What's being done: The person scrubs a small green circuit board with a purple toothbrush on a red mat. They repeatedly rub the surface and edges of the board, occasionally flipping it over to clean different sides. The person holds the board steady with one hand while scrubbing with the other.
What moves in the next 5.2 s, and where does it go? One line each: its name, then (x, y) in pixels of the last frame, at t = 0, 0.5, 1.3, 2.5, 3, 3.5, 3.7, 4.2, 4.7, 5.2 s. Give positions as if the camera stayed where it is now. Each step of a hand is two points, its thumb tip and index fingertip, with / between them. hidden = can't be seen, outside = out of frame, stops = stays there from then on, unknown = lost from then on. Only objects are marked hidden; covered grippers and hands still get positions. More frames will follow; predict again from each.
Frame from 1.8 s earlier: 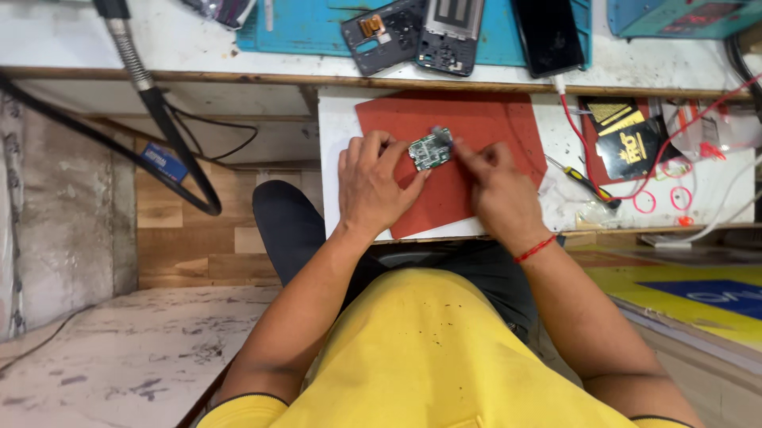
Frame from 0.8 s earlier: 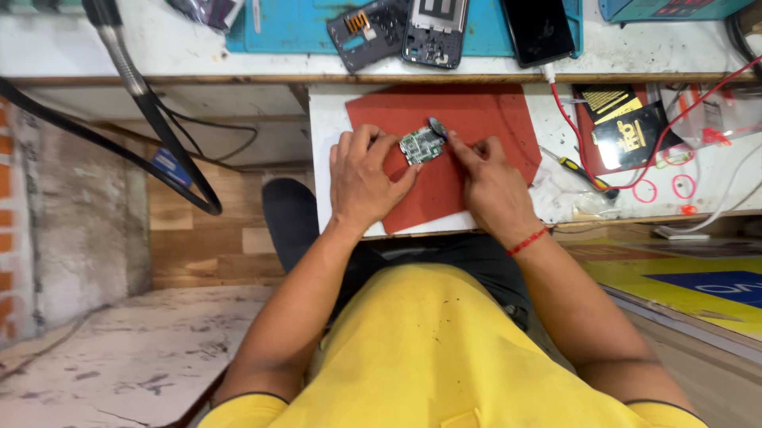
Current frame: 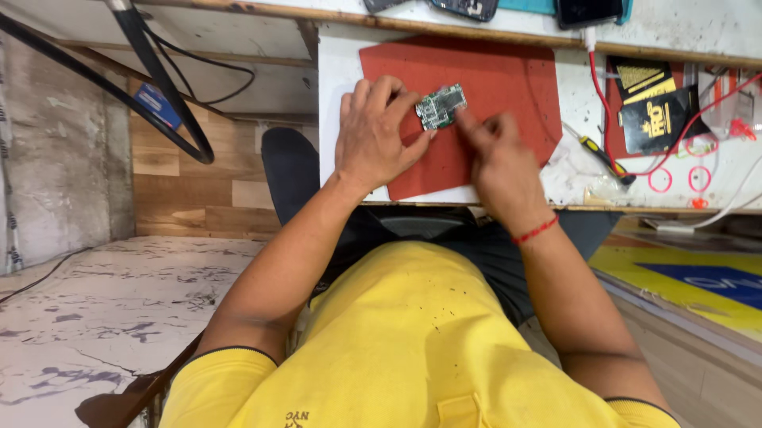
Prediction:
purple toothbrush: (456, 112) (450, 107) (443, 129) (442, 121) (453, 91) (459, 105) (447, 114) (459, 90) (468, 97) (469, 93)
right hand: (482, 151)/(456, 111) (485, 146)/(455, 113) (486, 171)/(452, 129) (477, 162)/(444, 123) (479, 129)/(458, 89) (491, 140)/(465, 104) (482, 143)/(452, 110) (490, 126)/(466, 89) (499, 138)/(478, 97) (493, 134)/(475, 92)

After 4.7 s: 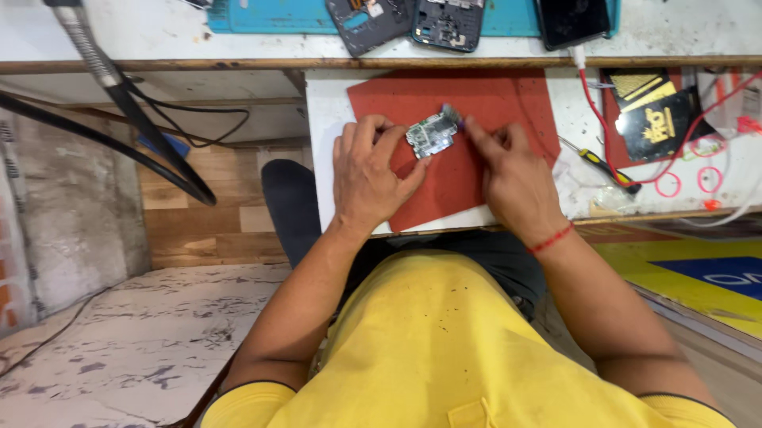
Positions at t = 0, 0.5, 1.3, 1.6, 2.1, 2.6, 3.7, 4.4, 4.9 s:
purple toothbrush: (460, 120) (459, 117) (431, 150) (438, 152) (428, 142) (433, 149) (428, 139) (442, 139) (440, 143)
right hand: (495, 158)/(469, 120) (488, 154)/(465, 115) (471, 182)/(435, 149) (476, 185)/(444, 149) (468, 181)/(432, 144) (477, 187)/(439, 150) (471, 172)/(432, 139) (480, 176)/(447, 142) (479, 178)/(448, 145)

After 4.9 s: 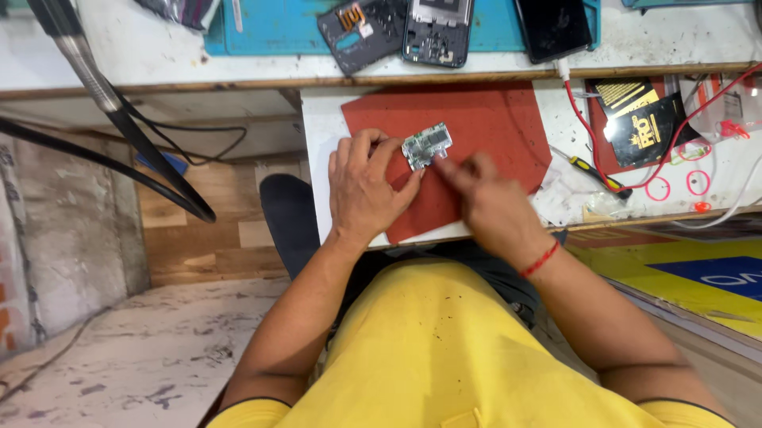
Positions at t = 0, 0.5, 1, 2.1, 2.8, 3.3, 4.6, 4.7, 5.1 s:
purple toothbrush: (433, 159) (430, 167) (418, 165) (448, 131) (429, 139) (432, 170) (412, 164) (434, 151) (420, 166)
right hand: (471, 192)/(441, 161) (472, 204)/(437, 165) (462, 200)/(425, 166) (484, 166)/(453, 132) (471, 162)/(434, 138) (472, 203)/(436, 169) (456, 201)/(419, 165) (463, 183)/(436, 148) (462, 196)/(426, 164)

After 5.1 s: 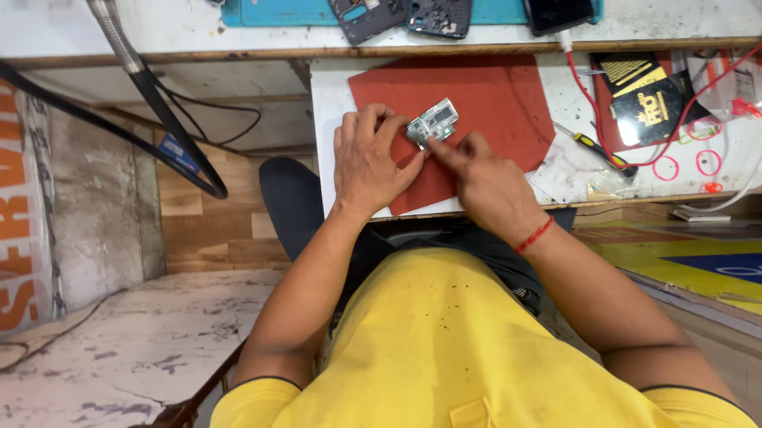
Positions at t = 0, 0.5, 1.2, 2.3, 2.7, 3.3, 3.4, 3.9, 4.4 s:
purple toothbrush: (426, 143) (435, 143) (433, 138) (440, 133) (443, 116) (436, 121) (437, 126) (442, 134) (452, 126)
right hand: (467, 172)/(432, 140) (472, 178)/(444, 141) (473, 174)/(438, 140) (476, 173)/(446, 130) (482, 149)/(446, 112) (473, 151)/(440, 119) (473, 162)/(441, 126) (477, 172)/(448, 132) (478, 166)/(461, 122)

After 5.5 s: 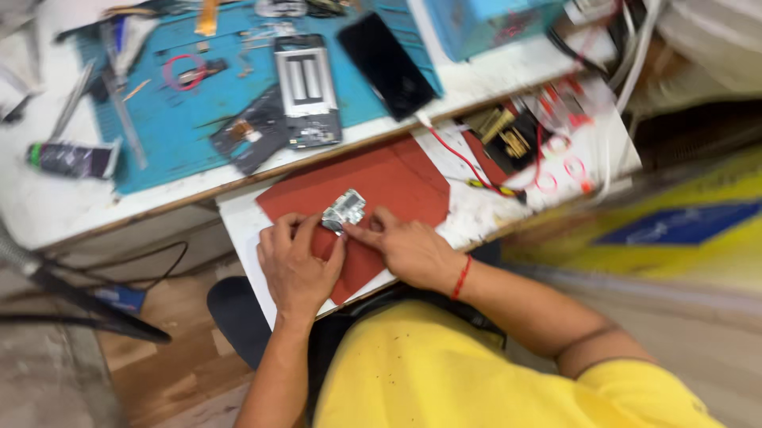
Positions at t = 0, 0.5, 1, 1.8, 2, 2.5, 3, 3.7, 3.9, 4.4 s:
purple toothbrush: (342, 227) (344, 228) (353, 209) (334, 213) (333, 217) (339, 229) (337, 230) (351, 207) (338, 224) (326, 250)
small green circuit board: (344, 210) (341, 212) (337, 215) (332, 215) (333, 215) (335, 214) (333, 214) (332, 215) (330, 211) (323, 211)
left hand: (342, 240)/(319, 218) (337, 240)/(316, 216) (337, 242)/(311, 220) (332, 242)/(309, 219) (331, 242)/(305, 217) (334, 244)/(311, 215) (334, 243)/(307, 223) (332, 240)/(305, 218) (326, 237)/(305, 216) (331, 264)/(352, 255)
right hand: (390, 244)/(351, 227) (388, 253)/(350, 227) (390, 235)/(356, 205) (379, 230)/(338, 214) (378, 233)/(337, 216) (384, 251)/(341, 227) (378, 253)/(341, 230) (386, 237)/(348, 213) (385, 242)/(345, 221) (349, 300)/(330, 263)

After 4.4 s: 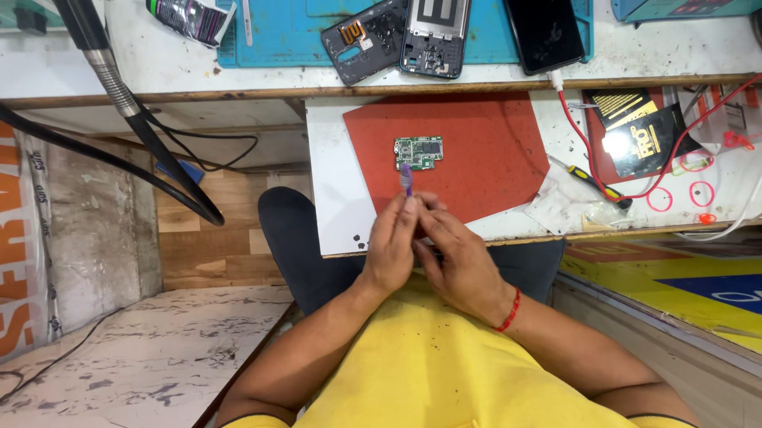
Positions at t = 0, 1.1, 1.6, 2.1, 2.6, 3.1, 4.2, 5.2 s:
purple toothbrush: (408, 190) (405, 195) (395, 182) (388, 157) (407, 188) (393, 174) (382, 176) (400, 187)
left hand: (410, 206)/(430, 203) (385, 221)/(395, 189) (379, 207)/(385, 182) (377, 177)/(376, 156) (394, 210)/(391, 186) (387, 193)/(382, 178) (383, 189)/(375, 183) (382, 233)/(390, 194)
right hand: (418, 246)/(412, 204) (433, 181)/(436, 160) (431, 164)/(431, 136) (430, 163)/(430, 137) (430, 161)/(430, 137) (432, 166)/(427, 144) (431, 166)/(428, 146) (432, 158)/(427, 124)

